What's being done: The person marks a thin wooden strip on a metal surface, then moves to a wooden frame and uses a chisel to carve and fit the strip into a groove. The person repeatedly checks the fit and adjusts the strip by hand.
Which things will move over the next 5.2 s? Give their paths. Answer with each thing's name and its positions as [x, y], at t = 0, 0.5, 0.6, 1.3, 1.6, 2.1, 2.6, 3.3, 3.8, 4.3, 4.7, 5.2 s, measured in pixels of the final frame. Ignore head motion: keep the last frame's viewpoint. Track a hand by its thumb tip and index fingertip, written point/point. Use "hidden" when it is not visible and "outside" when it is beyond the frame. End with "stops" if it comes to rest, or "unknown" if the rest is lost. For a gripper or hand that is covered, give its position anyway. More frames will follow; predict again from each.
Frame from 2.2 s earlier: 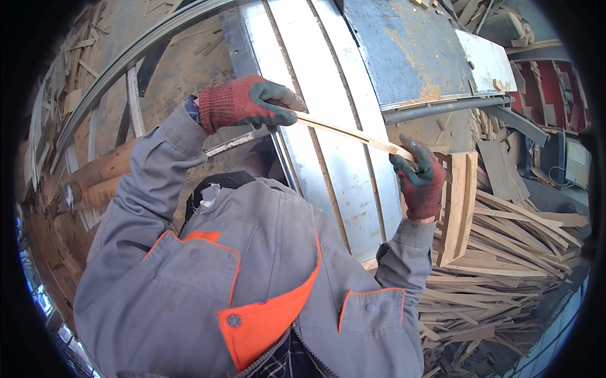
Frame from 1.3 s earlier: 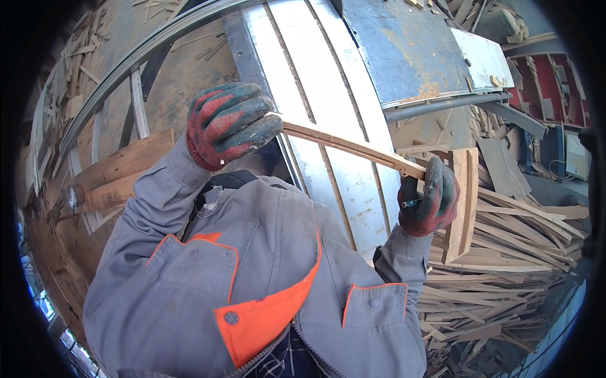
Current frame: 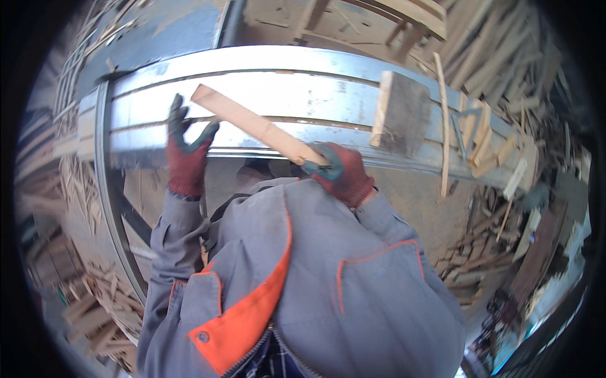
thin light wooden strip: [258, 127] [242, 165] [232, 178] [196, 166] [198, 136] [175, 89] [152, 76] [147, 71] [144, 71] [143, 72] [140, 73] [138, 83]
dark green marker pen: [324, 167] hidden hidden hidden hidden hidden hidden [155, 44] [149, 45] [147, 47] [144, 47] [142, 49]
left hand: [217, 124]/[181, 97] [212, 155]/[221, 143] [204, 173]/[212, 159] [164, 193]/[120, 202] [189, 170]/[167, 151] [173, 113]/[160, 108] [149, 94]/[144, 97] [149, 85]/[139, 90] [146, 84]/[137, 91] [147, 86]/[137, 93] stops
right hand: [308, 170]/[311, 148] [303, 212]/[299, 200] [298, 218]/[292, 208] [261, 170]/[250, 153] [237, 110]/[219, 98] [198, 55]/[182, 50] [165, 47]/[159, 46] [154, 46]/[150, 44] [149, 47]/[145, 46] [149, 47]/[143, 47] [144, 49]/[141, 49] [143, 50]/[139, 50]

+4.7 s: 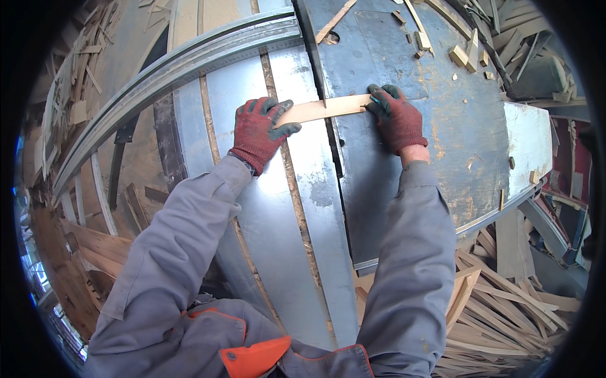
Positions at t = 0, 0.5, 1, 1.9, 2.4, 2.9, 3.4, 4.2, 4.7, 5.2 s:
thin light wooden strip: [322, 109] [304, 107] [299, 119] [264, 369] outside outside outside [299, 365] [269, 366] [161, 361]
notched wooden offcut: hidden [345, 99] [384, 167] [291, 321] [291, 321] [291, 321] [291, 321] [291, 321] [291, 321] hidden
dark curved wooden board: [328, 373] [328, 373] [328, 373] [328, 373] [328, 373] [328, 373] [328, 373] [329, 364] [298, 365] [159, 359]
left hand: [299, 130]/[286, 104] [294, 124]/[282, 99] [299, 136]/[281, 112] [248, 371]/[258, 355] outside/[241, 377] outside outside [304, 367]/[301, 355] [268, 367]/[265, 358] [152, 359]/[154, 353]
right hand: [371, 103]/[372, 91] [369, 98]/[369, 84] [387, 199]/[393, 190] [269, 373]/[277, 363] outside outside outside [329, 370]/[331, 364] [308, 366]/[307, 360] [177, 372]/[176, 363]

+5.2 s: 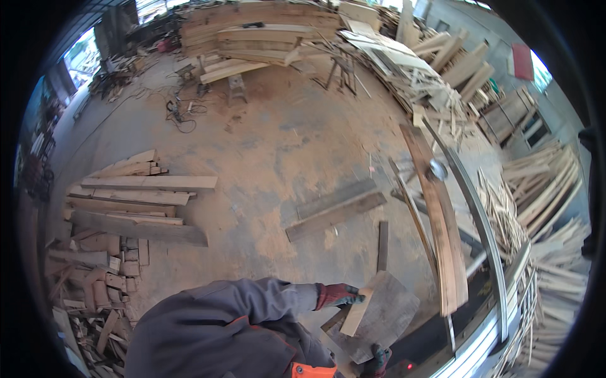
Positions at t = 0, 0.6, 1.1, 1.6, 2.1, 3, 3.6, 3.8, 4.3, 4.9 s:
thin light wooden strip: [356, 312] [272, 153] [263, 73] [295, 49] [302, 45] [319, 48] [329, 46] [326, 46] [325, 49] [316, 46]
dark curved wooden board: [376, 317] [285, 141] [288, 63] [312, 48] [332, 39] [316, 38] [311, 35] stops
dark green marker pen: hidden hidden [329, 78] hidden hidden [326, 47] [315, 43] stops
left hand: [362, 299]/[365, 300] [260, 145]/[267, 147] [250, 67]/[257, 69] [289, 43]/[295, 47] [295, 39]/[299, 44] [311, 44]/[312, 48] [322, 44]/[323, 48] [319, 43]/[322, 47] [319, 45]/[319, 50] [312, 43]/[309, 46]
right hand: [378, 350]/[377, 341] [318, 172]/[314, 173] [324, 77]/[319, 76] [334, 54]/[329, 60] [341, 42]/[339, 44] [321, 45]/[321, 46] [310, 40]/[308, 42] stops

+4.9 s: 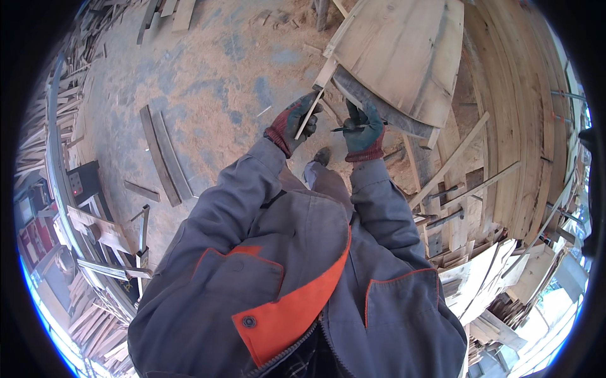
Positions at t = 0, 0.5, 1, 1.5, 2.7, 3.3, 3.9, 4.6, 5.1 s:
thin light wooden strip: [309, 114] [321, 97] hidden hidden hidden hidden hidden hidden hidden
dark green marker pen: [356, 128] [356, 127] [357, 127] [356, 128] [346, 125] [308, 117] [327, 98] [331, 93] [332, 92]
left hand: [307, 98]/[318, 95] [309, 80]/[324, 81] [304, 55]/[335, 59] [311, 56]/[333, 62] [353, 39]/[357, 41] [359, 41]/[364, 47] [359, 39]/[365, 47] [356, 39]/[361, 46] [357, 35]/[361, 47]
right hand: [369, 105]/[366, 103] [368, 103]/[367, 104] [368, 106]/[365, 104] [368, 109]/[364, 108] [370, 103]/[358, 98] [331, 96]/[324, 94] [336, 86]/[333, 85] [330, 91]/[333, 93] [329, 93]/[333, 96]

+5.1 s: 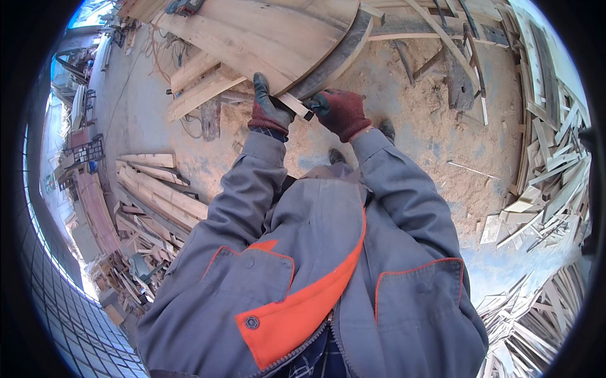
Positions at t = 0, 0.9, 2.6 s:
dark curved wooden board: [339, 59] [339, 59] [316, 65]
dark green marker pen: [317, 104] [336, 102] hidden
left hand: [259, 75]/[273, 71] [257, 75]/[272, 70] [266, 105]/[249, 89]
right hand: [317, 107]/[321, 104] [316, 100]/[311, 105] [348, 30]/[327, 25]

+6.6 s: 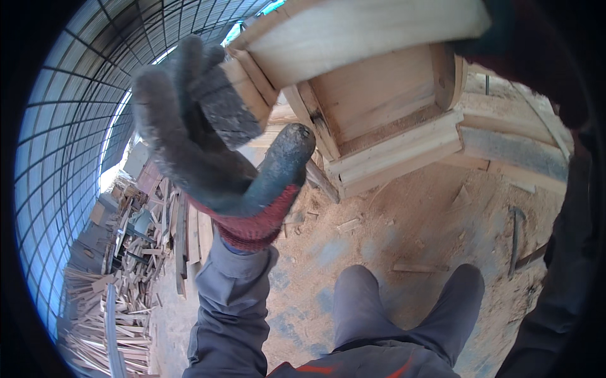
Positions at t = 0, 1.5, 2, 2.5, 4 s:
thin light wooden strip: [257, 77] [281, 86] [248, 73] [273, 82] [284, 91]
dark curved wooden board: hidden hidden hidden [380, 44] [269, 48]
left hand: [268, 105]/[142, 68] [241, 122]/[202, 92] [270, 144]/[209, 102] [304, 109]/[225, 69] [218, 138]/[202, 97]

